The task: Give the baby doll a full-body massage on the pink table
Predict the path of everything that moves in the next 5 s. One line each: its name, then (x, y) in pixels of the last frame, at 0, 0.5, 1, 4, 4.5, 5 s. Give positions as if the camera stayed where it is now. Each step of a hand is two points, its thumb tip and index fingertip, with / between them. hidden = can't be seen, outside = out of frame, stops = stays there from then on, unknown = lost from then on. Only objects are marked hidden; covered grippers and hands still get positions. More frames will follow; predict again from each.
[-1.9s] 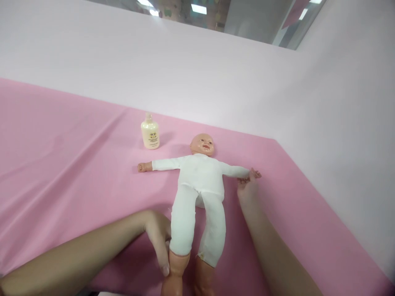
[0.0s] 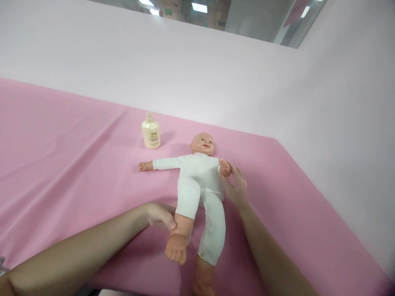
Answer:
right hand: (222, 173)/(225, 161) (250, 167)/(248, 165) (249, 167)/(248, 165) (246, 167)/(248, 163) (238, 167)/(247, 157) (215, 177)/(214, 166)

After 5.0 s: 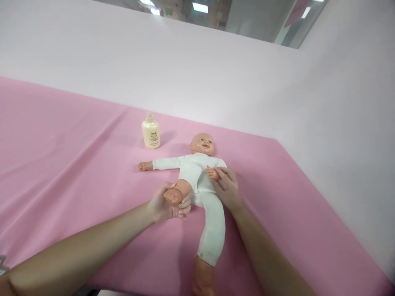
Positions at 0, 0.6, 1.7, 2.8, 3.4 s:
left hand: (175, 183)/(180, 199) (178, 185)/(182, 201) (157, 266)/(176, 265) (169, 198)/(174, 215) (176, 190)/(179, 205)
right hand: (214, 178)/(214, 167) (212, 179)/(207, 170) (245, 166)/(248, 162) (240, 167)/(247, 159) (211, 180)/(209, 169)

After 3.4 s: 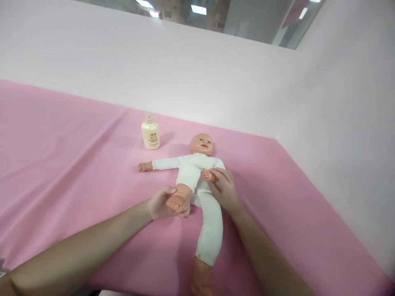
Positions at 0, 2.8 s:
right hand: (210, 180)/(209, 169) (243, 167)/(245, 167)

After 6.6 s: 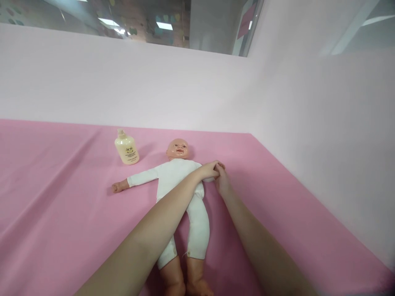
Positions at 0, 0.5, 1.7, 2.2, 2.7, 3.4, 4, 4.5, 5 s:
left hand: (218, 172)/(223, 168) (221, 173)/(224, 168) (223, 165)/(221, 167) (219, 162)/(221, 167) (219, 163)/(221, 168) (222, 173)/(220, 167) (219, 171)/(223, 170) (219, 164)/(222, 168) unknown

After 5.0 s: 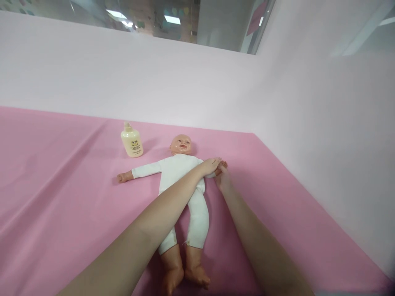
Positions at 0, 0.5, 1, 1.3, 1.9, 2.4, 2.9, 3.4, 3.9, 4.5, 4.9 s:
baby doll in white suit: (181, 180) (183, 182) (184, 181) (183, 182) (180, 183) (181, 182) (184, 181) (185, 180) (173, 183) stops
right hand: (217, 162)/(218, 162) (230, 163)/(230, 162) (219, 165)/(229, 157) (218, 167)/(229, 158) (150, 179)/(142, 165) (137, 180)/(139, 174) (120, 197)/(113, 191) outside/(140, 281) (160, 257)/(152, 219) (169, 233)/(175, 196) (172, 222)/(167, 206)

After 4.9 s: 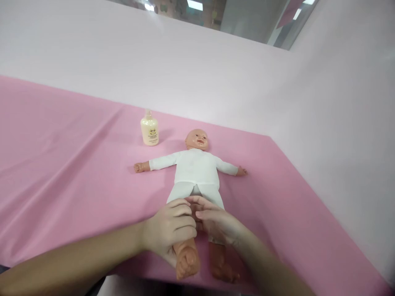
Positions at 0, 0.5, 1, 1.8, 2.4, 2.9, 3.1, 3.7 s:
left hand: (194, 271)/(193, 237) (193, 273)/(194, 256) (187, 286)/(181, 267) (185, 291)/(182, 274) outside/(196, 270) (187, 262)/(204, 250) (193, 258)/(194, 252) (193, 260)/(187, 254)
right hand: (194, 216)/(186, 199) (195, 211)/(184, 199) (195, 209)/(185, 204) (207, 193)/(204, 180) (223, 186)/(217, 177) (206, 250)/(197, 226) (198, 249)/(196, 240) (201, 256)/(199, 256)

